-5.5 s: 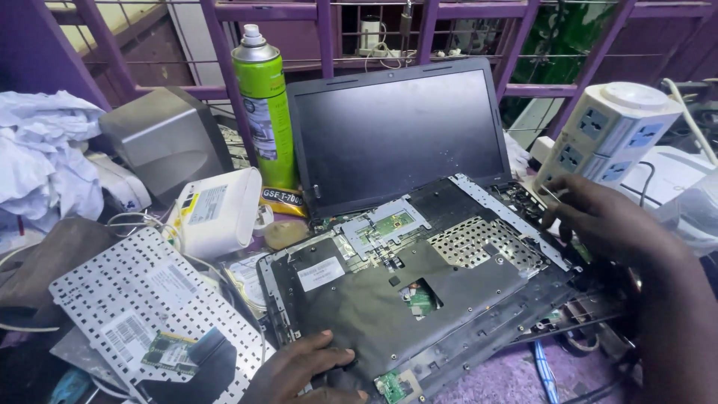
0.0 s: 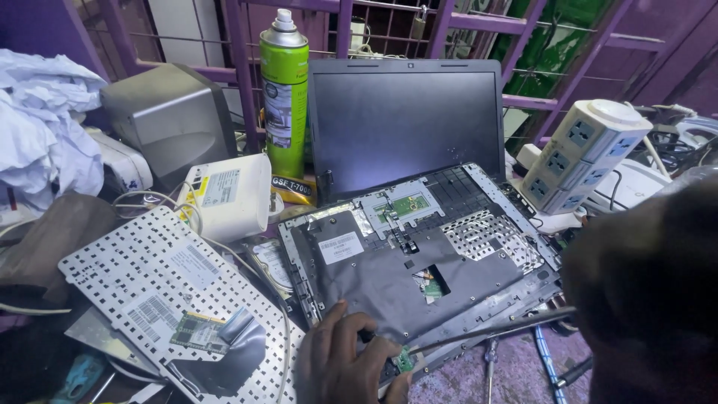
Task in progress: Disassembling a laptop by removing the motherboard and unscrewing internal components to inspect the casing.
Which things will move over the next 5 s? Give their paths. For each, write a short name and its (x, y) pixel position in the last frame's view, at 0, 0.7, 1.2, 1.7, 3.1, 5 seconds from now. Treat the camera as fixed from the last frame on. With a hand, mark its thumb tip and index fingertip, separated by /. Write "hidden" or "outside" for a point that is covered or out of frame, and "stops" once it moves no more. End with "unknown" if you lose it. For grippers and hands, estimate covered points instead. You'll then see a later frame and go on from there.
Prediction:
long screwdriver with clear pink handle: (538, 319) outside (650, 283) outside (710, 271) hidden
left hand: (405, 384)/(395, 353) (444, 358)/(453, 347) (452, 350)/(438, 357) (455, 356)/(454, 348) (450, 353)/(437, 343) (422, 354)/(437, 342)
right hand: outside outside outside/(590, 162) unknown

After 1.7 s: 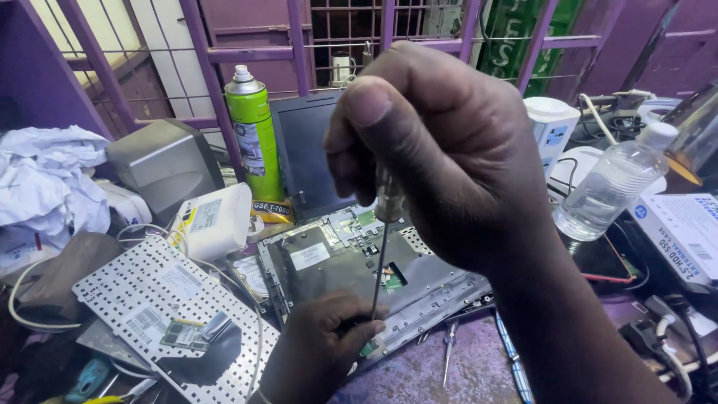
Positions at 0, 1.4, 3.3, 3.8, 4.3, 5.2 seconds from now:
long screwdriver with clear pink handle: (388, 213) (378, 193) hidden hidden (401, 263) outside
left hand: (384, 324)/(384, 318) (384, 323)/(372, 316) (367, 330)/(380, 318) (369, 352)/(370, 329) (365, 348)/(374, 308) (367, 371)/(366, 350)
right hand: (366, 91)/(344, 155) (333, 167)/(347, 99) unknown

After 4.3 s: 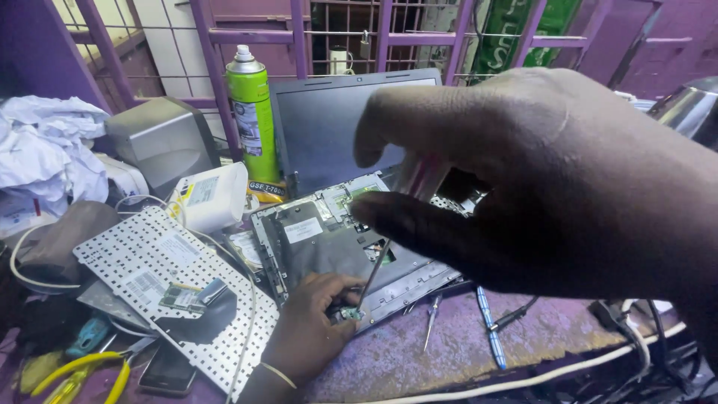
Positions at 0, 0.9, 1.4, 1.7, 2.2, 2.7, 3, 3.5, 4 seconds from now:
long screwdriver with clear pink handle: (395, 227) (386, 356) (386, 346) (410, 336) (453, 315) (431, 296) (452, 289) (386, 308) (391, 309)
left hand: (356, 323)/(366, 285) (357, 344)/(357, 325) (352, 335)/(356, 324) (346, 328)/(358, 323) (358, 326)/(359, 323) (353, 318)/(347, 327) (321, 290)/(319, 303) (322, 296)/(317, 313) (324, 296)/(319, 310)
right hand: (667, 207)/(598, 182) (366, 359)/(386, 260) (415, 342)/(397, 307) (469, 342)/(428, 300) (502, 314)/(493, 268) (479, 300)/(465, 253) (485, 280)/(487, 249) (420, 293)/(415, 276) (435, 291)/(421, 271)

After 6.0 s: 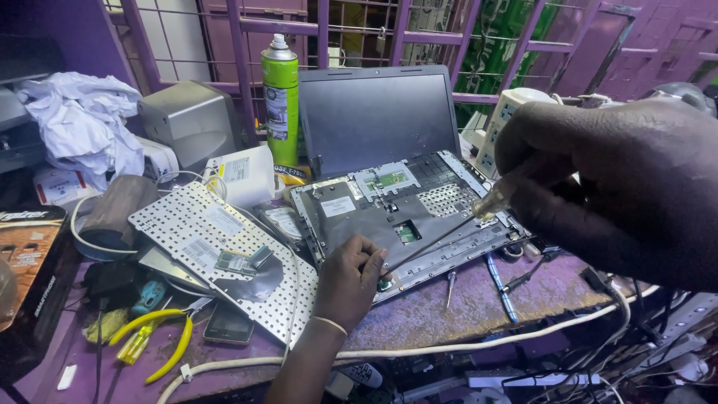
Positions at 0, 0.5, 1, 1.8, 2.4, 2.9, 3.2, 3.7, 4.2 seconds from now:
long screwdriver with clear pink handle: hidden hidden hidden (415, 202) (412, 209) (417, 197) (426, 182) (414, 207) (419, 179)
left hand: (384, 252)/(378, 261) (386, 253)/(378, 260) (381, 250)/(375, 260) (372, 244)/(370, 255) (365, 239)/(364, 243) (345, 254)/(363, 252) (394, 266)/(401, 255) (400, 269)/(378, 279) (402, 270)/(397, 261)

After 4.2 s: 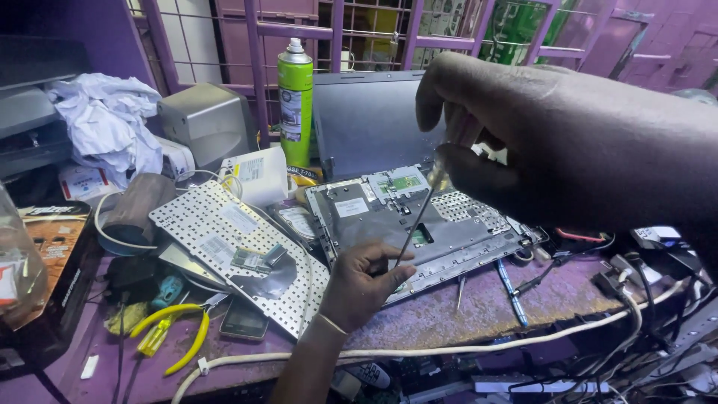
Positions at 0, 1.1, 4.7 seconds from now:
long screwdriver with clear pink handle: (438, 177) (494, 156) (590, 188)
left hand: (414, 268)/(409, 259) (363, 258)/(379, 257) (373, 315)/(381, 315)
right hand: (448, 165)/(430, 123) (480, 113)/(496, 113) (561, 115)/(565, 165)

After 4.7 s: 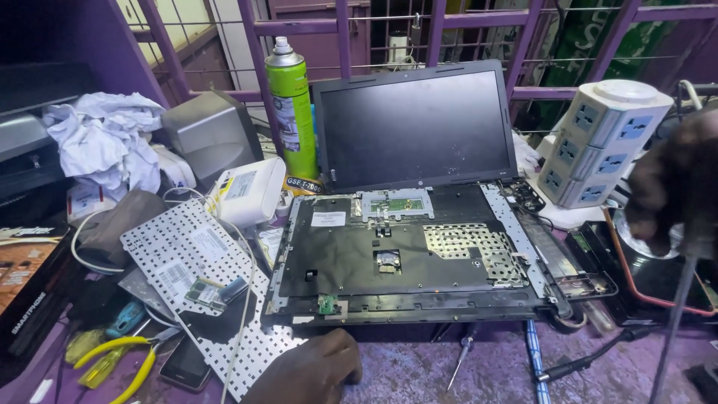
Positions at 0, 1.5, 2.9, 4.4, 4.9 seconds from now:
long screwdriver with clear pink handle: (688, 252) (374, 292) hidden (379, 270) (429, 267)
left hand: (343, 377)/(352, 380) (302, 298)/(303, 302) (253, 296)/(299, 273) (252, 296)/(308, 263) (278, 305)/(301, 274)
right hand: (640, 124)/(644, 206) (339, 319)/(343, 285) (285, 308)/(292, 307) (285, 303)/(280, 295) (334, 269)/(337, 267)

